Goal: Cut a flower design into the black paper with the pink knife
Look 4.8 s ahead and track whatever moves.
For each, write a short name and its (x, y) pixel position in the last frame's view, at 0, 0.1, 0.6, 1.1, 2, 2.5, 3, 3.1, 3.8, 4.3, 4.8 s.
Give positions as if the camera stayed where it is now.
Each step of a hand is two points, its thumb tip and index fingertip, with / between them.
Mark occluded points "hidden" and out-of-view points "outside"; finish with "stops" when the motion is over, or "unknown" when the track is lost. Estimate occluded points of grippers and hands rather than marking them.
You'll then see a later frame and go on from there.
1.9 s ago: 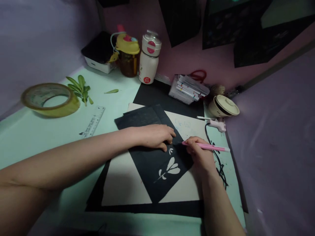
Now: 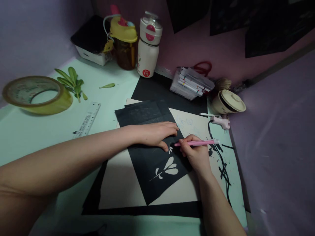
pink craft knife: (197, 143) (197, 143) (196, 144) (196, 142) (197, 142) (197, 142) (197, 142) (197, 142) (197, 142) (197, 142) (222, 145)
left hand: (169, 151)/(176, 139) (169, 151)/(176, 139) (166, 153)/(168, 147) stops
right hand: (179, 140)/(182, 147) (179, 139)/(182, 146) (178, 142)/(180, 145) (178, 139)/(181, 143) (179, 139)/(181, 144) (179, 140)/(181, 144) (179, 140)/(181, 144) (178, 140)/(181, 144) (180, 138)/(183, 145) (180, 137)/(183, 145) (205, 136)/(202, 138)

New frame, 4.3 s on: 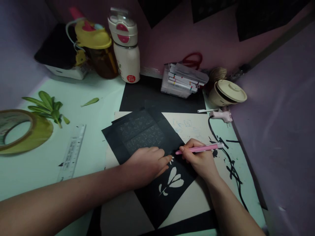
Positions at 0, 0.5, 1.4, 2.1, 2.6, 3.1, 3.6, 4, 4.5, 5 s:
pink craft knife: (199, 149) (228, 150) (202, 163) (199, 173) (217, 171) (197, 155) (189, 154) (188, 155) (188, 156) (186, 163)
black paper with flower cutout: (150, 160) (151, 161) (150, 160) (149, 159) (144, 158) (143, 161) stops
left hand: (167, 166)/(170, 158) (167, 167)/(170, 158) (167, 166)/(169, 157) (167, 165)/(169, 158) (163, 162)/(166, 149) (158, 155)/(160, 148) (157, 153)/(160, 147) stops
right hand: (179, 147)/(184, 155) (206, 142)/(204, 144) (182, 156)/(181, 157) (180, 161)/(182, 165) (192, 156)/(192, 156) (178, 149)/(175, 146) (172, 148)/(169, 146) (171, 148)/(168, 147) (171, 149)/(168, 147) (170, 152)/(166, 150)

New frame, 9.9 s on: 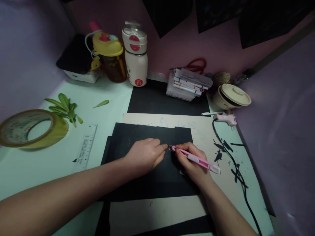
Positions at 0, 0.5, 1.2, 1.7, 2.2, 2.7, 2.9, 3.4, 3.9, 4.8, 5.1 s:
pink craft knife: (195, 159) (194, 156) (195, 152) stops
left hand: (164, 152)/(166, 147) (164, 152)/(166, 147) (164, 152)/(166, 147) (164, 152)/(166, 147) (164, 152)/(166, 147) (164, 152)/(165, 149) (164, 153)/(167, 150) (164, 154)/(167, 150) (164, 157)/(168, 152) (168, 147)/(168, 145) (168, 145)/(167, 147)

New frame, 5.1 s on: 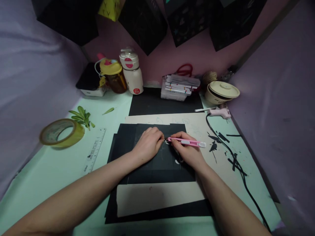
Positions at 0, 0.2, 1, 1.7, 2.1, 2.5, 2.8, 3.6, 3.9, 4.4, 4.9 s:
pink craft knife: (187, 142) (186, 142) (187, 143) (188, 145) (183, 152) (183, 155) (182, 159) (186, 148) (187, 148) (188, 147) (197, 146)
left hand: (163, 139)/(163, 141) (163, 140)/(163, 141) (163, 140)/(163, 141) (163, 139)/(162, 141) (163, 136)/(163, 139) (164, 135)/(164, 139) (164, 135)/(164, 138) (162, 139)/(162, 141) (162, 139)/(162, 141) (162, 138)/(162, 140) (165, 133)/(166, 136)
right hand: (171, 139)/(171, 140) (172, 139)/(170, 140) (171, 140)/(171, 142) (172, 140)/(172, 143) (172, 148)/(168, 145) (171, 149)/(167, 146) (171, 149)/(166, 149) (174, 144)/(170, 142) (174, 144)/(171, 143) (174, 144)/(171, 142) (183, 135)/(183, 127)

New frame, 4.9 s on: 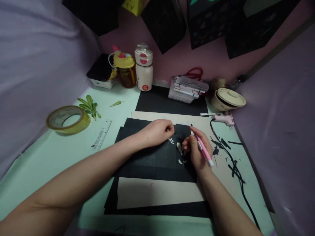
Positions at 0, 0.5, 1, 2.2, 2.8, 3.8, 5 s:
pink craft knife: (202, 147) (236, 143) (248, 146) (204, 151) (206, 146) (199, 153) (192, 153)
black paper with flower cutout: (154, 150) (155, 150) (155, 150) (156, 153) hidden (160, 154) hidden
left hand: (171, 132)/(172, 135) (170, 140)/(171, 132) (165, 159)/(165, 146) (164, 166)/(173, 152) unknown
right hand: (190, 136)/(190, 128) (222, 131)/(231, 126) (236, 130)/(245, 126) (191, 140)/(189, 130) (186, 145)/(187, 143) (178, 152)/(179, 151) (173, 156)/(173, 157)

